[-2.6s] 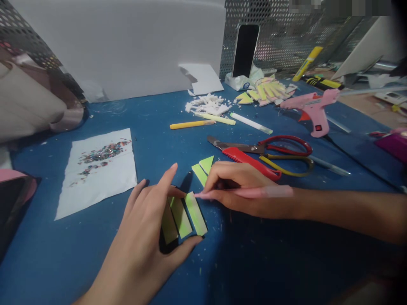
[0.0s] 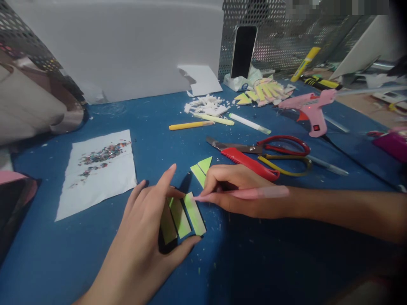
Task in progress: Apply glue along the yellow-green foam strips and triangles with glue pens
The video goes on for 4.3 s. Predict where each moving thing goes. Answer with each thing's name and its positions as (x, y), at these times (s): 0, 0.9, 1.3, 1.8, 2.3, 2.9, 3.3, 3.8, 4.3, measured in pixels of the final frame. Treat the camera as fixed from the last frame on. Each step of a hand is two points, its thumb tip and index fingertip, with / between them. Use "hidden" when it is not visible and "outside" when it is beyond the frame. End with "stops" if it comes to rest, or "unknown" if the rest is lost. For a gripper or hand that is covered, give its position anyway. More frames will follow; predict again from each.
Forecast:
pink glue pen: (243, 195) (254, 207) (253, 208) (252, 208) (253, 206) (256, 187) (254, 194) (240, 194) (239, 193)
yellow-green foam strip: (195, 214) (195, 214) (194, 214) (195, 214) (195, 214) (205, 202) (202, 201) (206, 201) (206, 201)
yellow-green foam strip: (180, 218) (180, 218) (180, 218) (180, 218) (180, 218) (189, 204) (187, 207) (192, 221) (193, 220)
left hand: (188, 223)/(175, 167) (190, 222)/(175, 167) (190, 224)/(173, 169) (191, 223)/(175, 168) (190, 224)/(176, 169) (194, 223)/(180, 169) (186, 217)/(180, 163) (192, 228)/(171, 167) (194, 231)/(170, 169)
right hand: (201, 204)/(211, 204) (217, 217)/(232, 225) (217, 218)/(231, 227) (215, 216)/(228, 226) (216, 217)/(231, 227) (219, 182)/(225, 204) (217, 191)/(233, 211) (214, 202)/(219, 203) (213, 190)/(235, 202)

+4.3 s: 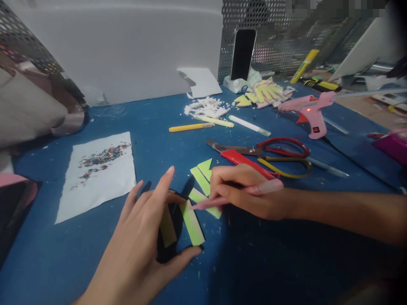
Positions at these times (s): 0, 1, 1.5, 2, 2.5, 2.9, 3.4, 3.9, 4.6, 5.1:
pink glue pen: (238, 196) (241, 196) (244, 199) (249, 215) (247, 209) (249, 213) (246, 206) (239, 196) (240, 200) (243, 184)
right hand: (212, 193)/(234, 205) (213, 189)/(236, 207) (214, 188)/(235, 205) (220, 209)/(235, 225) (220, 202)/(239, 221) (220, 200)/(237, 222) (218, 200)/(233, 218) (211, 186)/(226, 201) (212, 196)/(227, 210) (223, 172)/(223, 192)

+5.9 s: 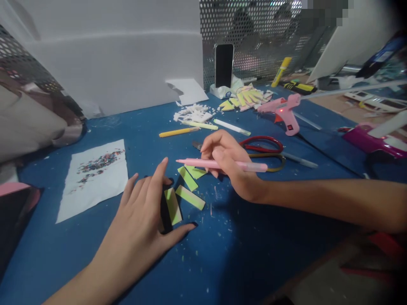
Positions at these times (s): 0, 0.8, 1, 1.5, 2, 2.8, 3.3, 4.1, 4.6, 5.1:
pink glue pen: (222, 164) (215, 182) (213, 183) (211, 186) (206, 190) (200, 177) (217, 177) (219, 172) (218, 171) (223, 174)
yellow-green foam strip: (190, 197) (190, 200) (187, 202) (184, 204) (172, 202) (173, 198) stops
yellow-green foam strip: (173, 206) (170, 207) (170, 207) (170, 207) (161, 199) stops
yellow-green foam strip with slanted end: (155, 219) (155, 219) (155, 219) (161, 210) (150, 205) stops
yellow-green foam triangle with dot: hidden (143, 225) (144, 224) (152, 215) (145, 210) (137, 210) stops
yellow-green foam strip: (188, 178) (188, 178) (188, 178) (188, 178) (188, 178) (190, 187) (186, 206) (192, 205) stops
left hand: (193, 220)/(167, 159) (124, 233)/(116, 228) (131, 233)/(118, 228) (141, 224)/(126, 221) (136, 220)/(121, 218) (133, 207)/(121, 220) unknown
right hand: (209, 149)/(205, 151) (193, 177)/(207, 198) (190, 181)/(202, 201) (190, 187)/(195, 202) (189, 198)/(185, 206) (187, 212)/(183, 179) (190, 195)/(201, 190) (204, 159)/(209, 178) (200, 160)/(211, 178) (205, 160)/(210, 185)

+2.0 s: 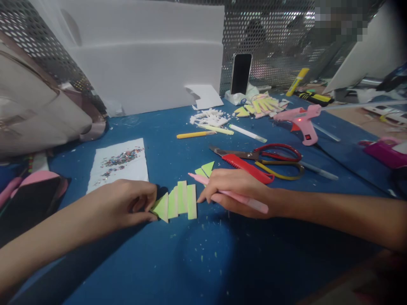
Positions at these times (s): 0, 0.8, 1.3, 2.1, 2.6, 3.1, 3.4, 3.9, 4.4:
pink glue pen: (228, 192) (218, 179) (243, 180) (242, 175) (241, 174) (246, 177) stops
yellow-green foam strip: (201, 174) (207, 189) (211, 206) stops
left hand: (154, 216)/(140, 213) (160, 202)/(146, 214) unknown
right hand: (212, 198)/(206, 206) (204, 213)/(201, 180) (219, 195)/(224, 191) (228, 162)/(230, 180) (224, 163)/(231, 181) (229, 163)/(230, 188) (230, 164)/(233, 189) stops

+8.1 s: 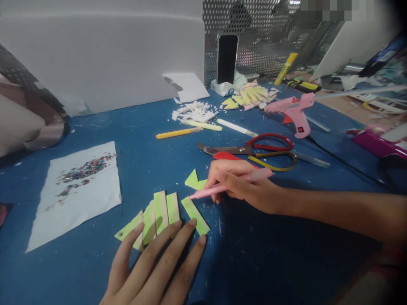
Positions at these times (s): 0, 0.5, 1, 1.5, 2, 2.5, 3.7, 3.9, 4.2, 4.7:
pink glue pen: (231, 185) (238, 187) (236, 185) (241, 191) (245, 196) (243, 192) (233, 198) (234, 200) (237, 192) (233, 188)
right hand: (212, 174)/(212, 198) (217, 171)/(216, 202) (218, 169)/(217, 202) (222, 171)/(223, 207) (226, 172)/(230, 214) (228, 169)/(230, 210) (209, 203)/(211, 202) (209, 205)/(213, 204) (206, 195)/(222, 203) (209, 182)/(220, 200)

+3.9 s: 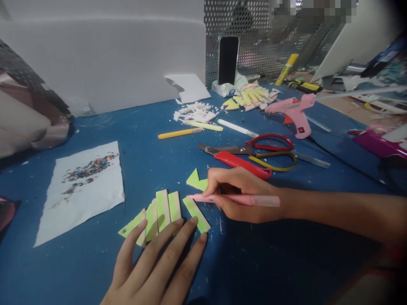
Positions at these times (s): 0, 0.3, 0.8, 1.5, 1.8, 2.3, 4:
pink glue pen: (235, 199) (237, 191) (233, 187) (238, 190) (236, 188) (238, 188) (244, 193)
right hand: (210, 204)/(214, 203) (207, 193)/(223, 202) (211, 181)/(221, 199) (213, 182)/(220, 205) (214, 178)/(218, 202) (216, 178)/(222, 205) (221, 189)/(230, 214)

